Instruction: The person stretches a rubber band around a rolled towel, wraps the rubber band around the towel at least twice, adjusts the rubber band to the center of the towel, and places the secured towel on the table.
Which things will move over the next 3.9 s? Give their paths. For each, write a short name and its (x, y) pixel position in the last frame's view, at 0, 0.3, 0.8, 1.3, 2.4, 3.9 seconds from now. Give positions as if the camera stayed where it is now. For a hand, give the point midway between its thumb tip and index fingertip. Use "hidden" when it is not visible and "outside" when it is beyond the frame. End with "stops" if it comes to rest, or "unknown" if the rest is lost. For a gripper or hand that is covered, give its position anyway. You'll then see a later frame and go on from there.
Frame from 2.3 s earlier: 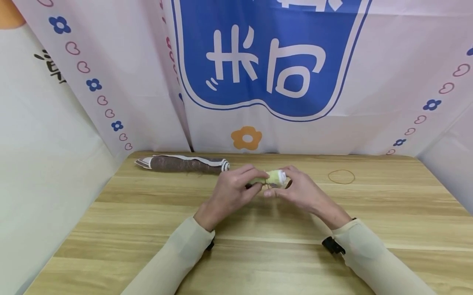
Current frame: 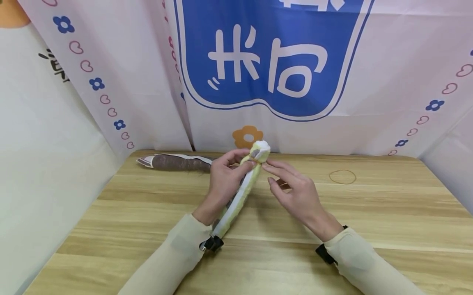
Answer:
yellow and grey rolled towel: (240, 197) (246, 198) (254, 204) (252, 205) (250, 205) (264, 220)
orange rubber band: (259, 162) (265, 166) (270, 170) (269, 173) (266, 172) (261, 178)
left hand: (247, 157) (254, 160) (263, 168) (260, 168) stops
right hand: (261, 173) (264, 171) (266, 173) (268, 179) (259, 178) (256, 185)

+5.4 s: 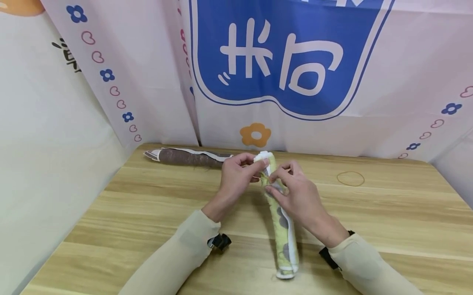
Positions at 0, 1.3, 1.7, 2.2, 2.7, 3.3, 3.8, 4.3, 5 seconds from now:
yellow and grey rolled towel: (280, 215) (277, 217) (283, 216) (282, 219) (283, 209) (281, 209) (276, 207) (277, 208) (272, 208)
orange rubber band: (268, 179) (264, 180) (265, 182) (262, 190) (272, 178) (268, 184) stops

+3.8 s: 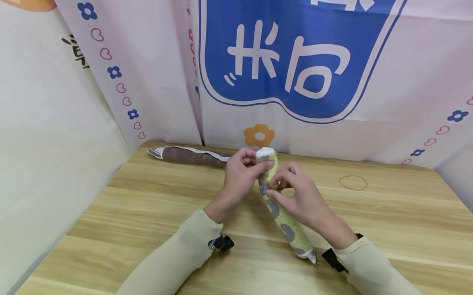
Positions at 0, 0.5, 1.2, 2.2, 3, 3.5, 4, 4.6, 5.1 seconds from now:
yellow and grey rolled towel: (279, 208) (280, 209) (275, 209) (278, 212) (276, 212) (280, 200) (277, 203) (273, 206) (274, 194)
orange rubber band: (269, 184) (271, 184) (271, 182) (271, 184) (266, 190) (275, 174) (273, 176) (267, 189) (275, 176)
left hand: (259, 160) (262, 163) (261, 160) (264, 169) (262, 169) (262, 157) (264, 160) (264, 159) (264, 153)
right hand: (262, 190) (264, 189) (266, 187) (264, 190) (263, 196) (271, 178) (269, 178) (263, 192) (270, 180)

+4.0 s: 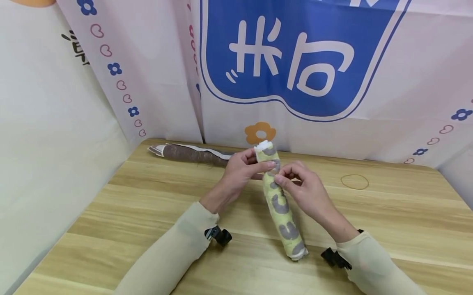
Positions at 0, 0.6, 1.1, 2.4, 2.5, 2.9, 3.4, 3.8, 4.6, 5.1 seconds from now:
yellow and grey rolled towel: (279, 202) (275, 205) (276, 193) (268, 195) (269, 191) (267, 193) (264, 198) (265, 198) (272, 197) (266, 205)
orange rubber band: (275, 175) (269, 188) (277, 175) (273, 175) (276, 172) (274, 175) (272, 182) (270, 183) (275, 172) (269, 185)
right hand: (270, 177) (264, 191) (271, 179) (268, 180) (270, 178) (269, 180) (267, 187) (266, 190) (271, 179) (264, 191)

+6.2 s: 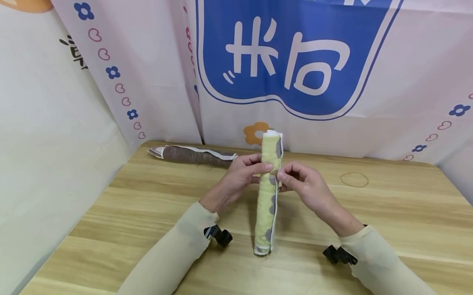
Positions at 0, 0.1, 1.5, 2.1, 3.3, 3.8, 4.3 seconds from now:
yellow and grey rolled towel: (268, 193) (269, 195) (271, 189) (267, 195) (268, 183) stops
orange rubber band: (273, 174) (272, 174) (275, 172) (266, 186) (274, 177) (277, 176) (268, 179)
left hand: (267, 164) (267, 165) (263, 162) (255, 164) (265, 162) (268, 165) (264, 157)
right hand: (271, 177) (271, 179) (273, 175) (266, 195) (271, 181) (270, 186) (265, 187)

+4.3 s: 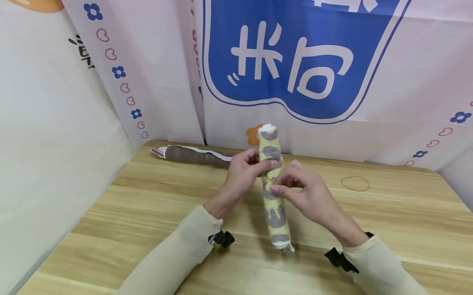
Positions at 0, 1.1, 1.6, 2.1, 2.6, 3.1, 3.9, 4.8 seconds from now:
yellow and grey rolled towel: (272, 186) (274, 188) (274, 186) (274, 182) (274, 191) (279, 179) (274, 187) (273, 184)
orange rubber band: (271, 180) (280, 182) (271, 180) (278, 175) (272, 181) (277, 172) (274, 185) (276, 173)
left hand: (267, 158) (268, 169) (267, 161) (270, 163) (270, 164) (268, 153) (271, 168) (268, 167)
right hand: (267, 188) (271, 188) (267, 186) (273, 179) (269, 189) (277, 171) (272, 194) (273, 176)

